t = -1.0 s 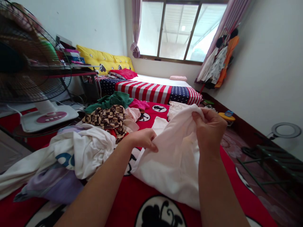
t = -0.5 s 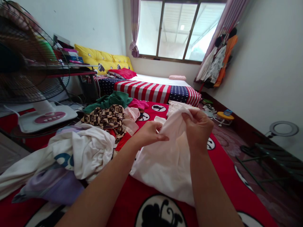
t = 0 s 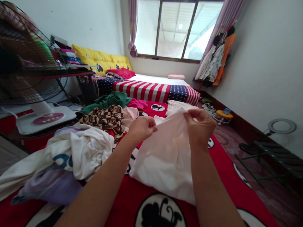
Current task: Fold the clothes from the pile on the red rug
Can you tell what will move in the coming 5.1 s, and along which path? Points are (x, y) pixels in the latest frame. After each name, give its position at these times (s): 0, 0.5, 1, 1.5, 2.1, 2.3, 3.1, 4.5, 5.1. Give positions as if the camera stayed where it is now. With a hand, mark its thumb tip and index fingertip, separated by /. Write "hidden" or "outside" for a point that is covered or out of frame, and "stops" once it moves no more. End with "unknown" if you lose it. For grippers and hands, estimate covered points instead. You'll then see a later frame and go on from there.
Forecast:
white T-shirt with small blue print: (167, 158) (165, 159) (168, 159) (174, 159) (165, 160) (168, 160) (170, 161) (174, 182) (175, 189)
left hand: (159, 129)/(156, 128) (165, 134)/(162, 128) (147, 162)/(147, 157) (140, 173)/(138, 169) (138, 173)/(125, 180) (141, 168)/(133, 173) (134, 162)/(133, 152) (191, 139)/(183, 146) (194, 152)/(189, 142)

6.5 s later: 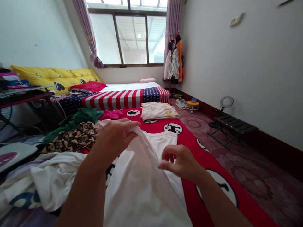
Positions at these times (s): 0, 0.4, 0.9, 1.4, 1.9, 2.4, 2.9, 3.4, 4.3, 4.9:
white T-shirt with small blue print: (144, 180) (142, 179) (144, 176) (150, 175) (151, 174) (149, 172) (147, 173) (151, 177) (147, 169) (152, 173)
left hand: (135, 131)/(140, 124) (129, 130)/(132, 129) (134, 123)/(134, 121) (144, 126)/(144, 118) (133, 138)/(131, 137) (129, 135)/(126, 130) (129, 136)/(126, 131) (128, 137)/(126, 132) (190, 201)/(188, 173) (130, 140)/(128, 137)
right hand: (158, 164)/(166, 162) (159, 189)/(169, 185) (153, 181)/(145, 171) (172, 151)/(171, 147) (173, 141)/(174, 135) (161, 134)/(159, 130) (146, 146)/(144, 137) (178, 141)/(178, 136) (175, 135)/(176, 135) (171, 137)/(170, 134)

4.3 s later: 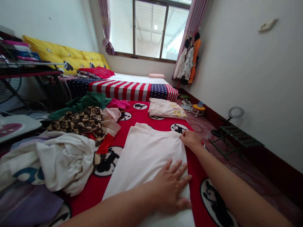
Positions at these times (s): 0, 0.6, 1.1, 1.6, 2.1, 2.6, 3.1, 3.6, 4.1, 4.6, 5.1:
white T-shirt with small blue print: (151, 165) (154, 170) (155, 166) (153, 168) (156, 168) (159, 164) (160, 164) (161, 165) (162, 165) (160, 167) (159, 168)
left hand: (197, 209)/(195, 179) (136, 133)/(135, 130) (140, 124)/(140, 121) (157, 146)/(157, 136) (158, 147)/(158, 138) (173, 139)/(173, 132) (172, 138)/(175, 138) (172, 135)/(176, 136) (175, 129)/(173, 127) (180, 148)/(179, 139) (180, 146)/(180, 137)
right hand: (182, 136)/(183, 137) (179, 138)/(177, 134) (187, 135)/(186, 132) (157, 149)/(156, 139) (182, 137)/(181, 134) (188, 138)/(187, 133) (190, 132)/(188, 129) (180, 134)/(179, 133) (183, 135)/(179, 131) (184, 137)/(185, 133) (185, 136)/(185, 132)

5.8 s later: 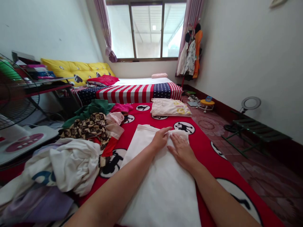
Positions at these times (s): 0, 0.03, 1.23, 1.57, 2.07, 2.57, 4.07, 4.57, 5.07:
white T-shirt with small blue print: (162, 172) (161, 172) (156, 171) (155, 166) (148, 111) (173, 147) (165, 157) stops
left hand: (168, 133)/(174, 127) (166, 132)/(172, 128) (122, 184)/(130, 172) (127, 145)/(130, 142) (111, 141)/(120, 137) (102, 139)/(113, 137) (121, 166)/(120, 158) (122, 181)/(131, 158) (165, 145)/(169, 138)
right hand: (169, 144)/(171, 134) (169, 145)/(171, 135) outside/(155, 195) (152, 204)/(142, 191) (146, 81)/(147, 90) (203, 132)/(200, 136) (208, 183)/(203, 182) (206, 183)/(201, 184) (178, 147)/(174, 134)

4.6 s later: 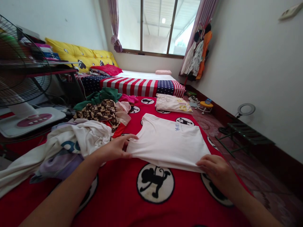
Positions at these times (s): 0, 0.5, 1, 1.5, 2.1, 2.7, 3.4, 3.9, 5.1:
left hand: (133, 157)/(139, 141) (169, 134)/(173, 129) (165, 129)/(162, 122) (165, 130)/(162, 122) (165, 129)/(162, 122) (156, 123)/(152, 117) (150, 115)/(150, 115) (155, 114)/(155, 115) (161, 126)/(158, 120)
right hand: (201, 165)/(196, 166) (181, 135)/(179, 124) (197, 146)/(204, 137) (184, 130)/(191, 125) (177, 128)/(182, 124) (177, 128)/(184, 124) (178, 127)/(185, 125) unknown

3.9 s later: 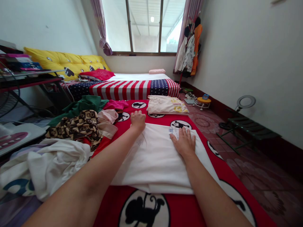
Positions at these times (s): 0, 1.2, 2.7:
white T-shirt with small blue print: (159, 158) (165, 157) (162, 155)
left hand: (145, 120)/(146, 121) (153, 134)/(150, 127) (148, 184)/(150, 186)

